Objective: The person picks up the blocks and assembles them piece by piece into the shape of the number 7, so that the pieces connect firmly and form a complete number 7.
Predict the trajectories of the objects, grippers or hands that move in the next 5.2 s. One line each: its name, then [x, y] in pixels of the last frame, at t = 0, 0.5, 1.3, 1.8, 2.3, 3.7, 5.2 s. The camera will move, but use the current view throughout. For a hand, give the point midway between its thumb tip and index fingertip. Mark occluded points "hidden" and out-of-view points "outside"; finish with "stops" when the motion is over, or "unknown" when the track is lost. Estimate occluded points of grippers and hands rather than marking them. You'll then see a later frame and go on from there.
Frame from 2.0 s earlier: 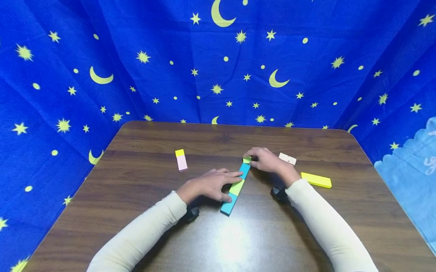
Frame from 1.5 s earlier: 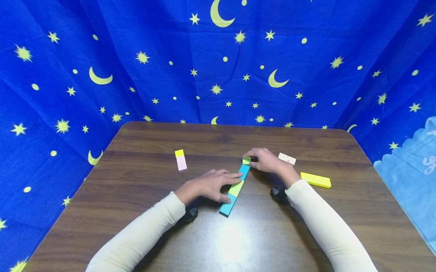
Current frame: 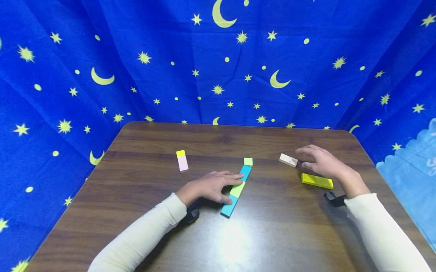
long yellow block: [317, 181] [317, 181] [317, 181] [317, 181] hidden [262, 161] [250, 159]
right hand: [297, 158] [289, 159] [284, 157] [290, 163] unknown

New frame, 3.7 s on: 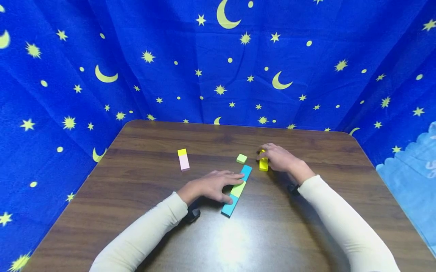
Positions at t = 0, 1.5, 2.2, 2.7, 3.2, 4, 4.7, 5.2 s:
long yellow block: [264, 161] [252, 159] stops
right hand: [262, 160] [250, 158] [251, 158] [251, 160] [250, 161] [245, 155] [247, 160] [239, 154]

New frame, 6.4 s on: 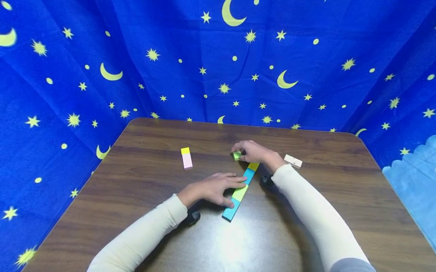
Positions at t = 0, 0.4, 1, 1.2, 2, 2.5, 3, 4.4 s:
small light green cube: [237, 156] [239, 154] [255, 145] [260, 142] [264, 147] stops
right hand: [233, 156] [235, 155] [252, 145] [257, 142] [261, 146] [261, 146] [260, 146] [297, 161]

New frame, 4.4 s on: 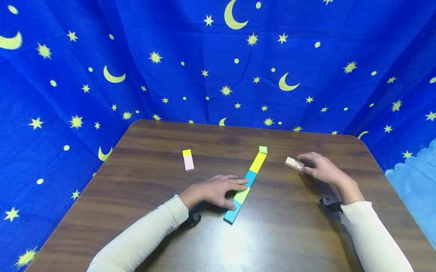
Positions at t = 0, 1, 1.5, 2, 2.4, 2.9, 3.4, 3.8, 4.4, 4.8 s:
plain pale wooden block: [294, 164] [292, 164] [291, 164] [285, 157] [279, 152] [268, 144] [249, 145] stops
right hand: [298, 164] [289, 163] [287, 162] [281, 154] [275, 150] [264, 143] [245, 143] [240, 146] [243, 147] [246, 147]

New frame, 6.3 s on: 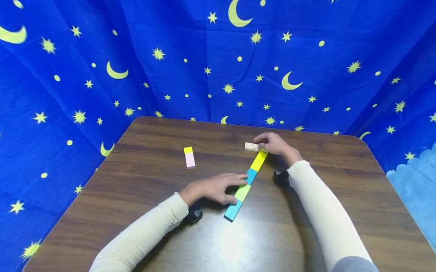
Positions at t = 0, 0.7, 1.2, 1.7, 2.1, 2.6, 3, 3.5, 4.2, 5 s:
pink block: [190, 161] [190, 161] [190, 161] [190, 161] [190, 161] [191, 162] [191, 162] [193, 162] [196, 162] [210, 157]
left hand: [241, 192] [220, 178] [209, 173] [200, 157] [192, 153] [189, 154] [188, 158] [192, 162] [196, 163] [212, 157]
right hand: [256, 143] [266, 148] [258, 150] stops

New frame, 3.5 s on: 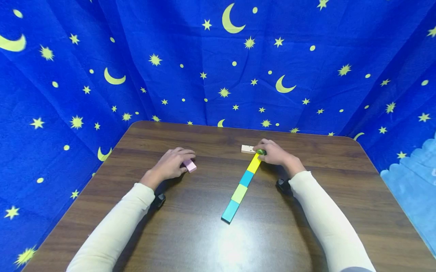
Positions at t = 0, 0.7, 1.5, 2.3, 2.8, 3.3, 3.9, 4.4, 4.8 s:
pink block: [189, 165] [192, 165] [207, 160] [223, 155] [226, 152] [232, 149] stops
left hand: [189, 164] [193, 166] [208, 160] [224, 154] [228, 152] [234, 149] [238, 147] stops

